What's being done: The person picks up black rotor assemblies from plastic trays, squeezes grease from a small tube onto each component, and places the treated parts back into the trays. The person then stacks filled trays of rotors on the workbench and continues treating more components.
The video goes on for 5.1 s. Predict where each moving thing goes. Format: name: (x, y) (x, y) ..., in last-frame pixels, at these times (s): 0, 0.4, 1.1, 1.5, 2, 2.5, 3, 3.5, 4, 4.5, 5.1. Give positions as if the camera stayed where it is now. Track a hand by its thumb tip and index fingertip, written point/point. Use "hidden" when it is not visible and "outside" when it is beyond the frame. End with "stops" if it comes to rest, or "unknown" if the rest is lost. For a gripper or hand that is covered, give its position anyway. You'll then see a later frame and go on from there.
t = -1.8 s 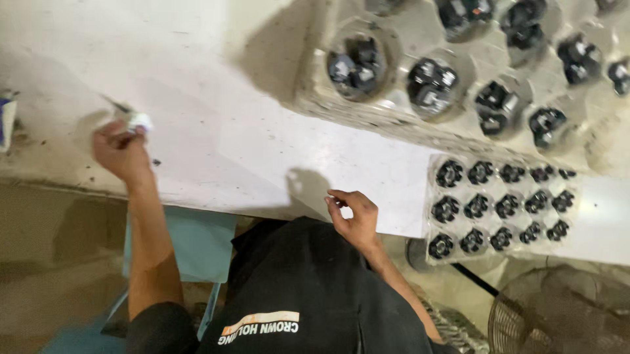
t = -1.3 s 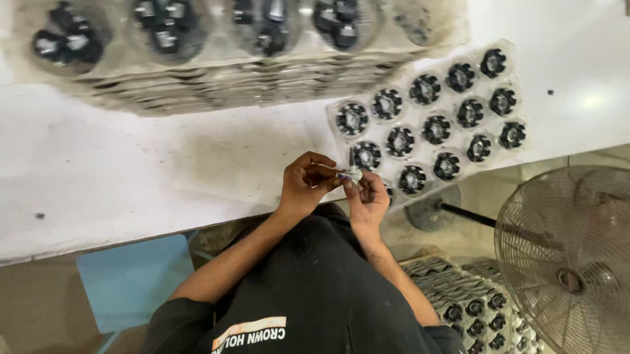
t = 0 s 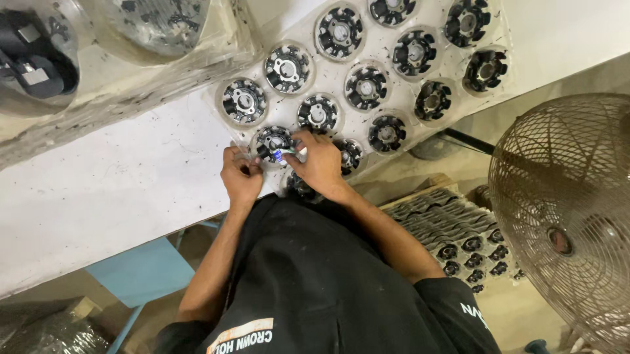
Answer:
small white grease tube with nozzle: (287, 153) (283, 159) (360, 150) (454, 150) (477, 125) (476, 152) (495, 191) (514, 234) (513, 236) (512, 240) (542, 230)
black rotor assembly: (433, 100) (433, 100) (433, 100) (433, 100) (439, 124) (490, 106) (485, 113) (595, 248) (575, 263) (543, 255) (510, 219)
left hand: (255, 159)/(244, 152) (258, 158)/(246, 150) (245, 155)/(239, 146) (387, 126)/(388, 116) (444, 132)/(430, 114) (451, 121)/(439, 81) (419, 108)/(459, 37) (501, 229)/(527, 179) (502, 220)/(526, 184) (465, 200)/(495, 168) (430, 163)/(472, 140)
right hand: (286, 155)/(294, 143) (288, 159)/(292, 154) (370, 150)/(367, 134) (459, 148)/(459, 135) (472, 126)/(474, 116) (478, 161)/(473, 146) (468, 191)/(490, 181) (486, 224)/(505, 220) (496, 227)/(505, 225) (486, 231)/(504, 230) (521, 220)/(525, 210)

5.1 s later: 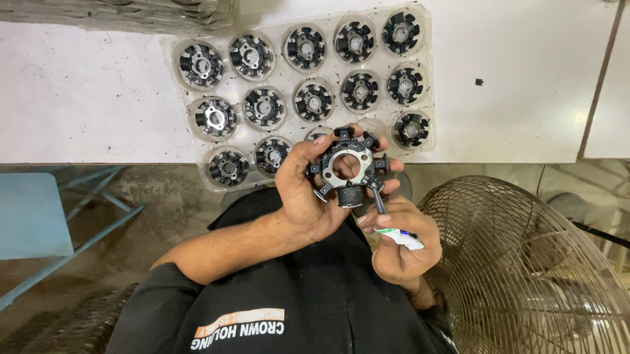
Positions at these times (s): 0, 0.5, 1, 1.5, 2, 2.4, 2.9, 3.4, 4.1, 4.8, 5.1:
small white grease tube with nozzle: (396, 235) (385, 237) (385, 240) (413, 213) (451, 204) (467, 218) (445, 201) (415, 223) (409, 224) (403, 218) (417, 210)
black rotor assembly: (346, 167) (348, 170) (348, 172) (344, 132) (371, 145) (367, 138) stops
black rotor assembly: (411, 130) (411, 130) (411, 130) (411, 130) (411, 130) (411, 130) (406, 185) (416, 153) (418, 149) (394, 134) (378, 137)
left hand: (321, 138)/(359, 134) (329, 140)/(364, 143) (329, 138)/(366, 145) (318, 114)/(341, 115) (370, 146)/(374, 134) (414, 165)/(403, 141) (410, 209)/(400, 177) (401, 150)/(426, 129) (402, 156)/(432, 149) (373, 130)/(403, 127) (350, 113)/(387, 115)
right hand: (383, 224)/(387, 213) (376, 219)/(370, 214) (376, 223)/(370, 218) (400, 208)/(399, 200) (441, 200)/(444, 193) (470, 218)/(459, 207) (443, 199)/(447, 194) (403, 221)/(411, 210) (393, 219)/(403, 211) (386, 214)/(396, 204) (398, 208)/(410, 197)

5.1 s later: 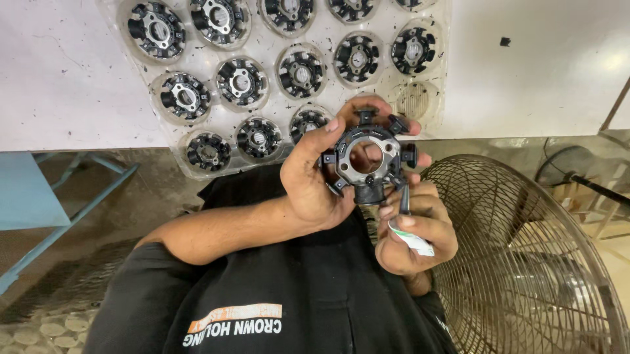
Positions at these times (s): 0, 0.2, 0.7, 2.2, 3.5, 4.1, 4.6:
small white grease tube with nozzle: (409, 237) (408, 239) (400, 237) (454, 213) (407, 241) (403, 231) (406, 230)
black rotor assembly: (367, 156) (366, 159) (366, 164) (419, 102) stops
black rotor assembly: (413, 49) (413, 49) (413, 49) (405, 42) (411, 190) (397, 181) (370, 165)
left hand: (333, 123)/(382, 122) (335, 122)/(385, 122) (346, 125)/(392, 127) (421, 64)/(436, 51) (371, 186)/(415, 156) (366, 177)/(415, 158) (326, 133)/(377, 116)
right hand: (388, 234)/(403, 219) (396, 218)/(399, 218) (389, 217)/(383, 215) (447, 211)/(450, 198) (397, 226)/(392, 220) (392, 222)/(386, 211) (394, 219)/(394, 212)

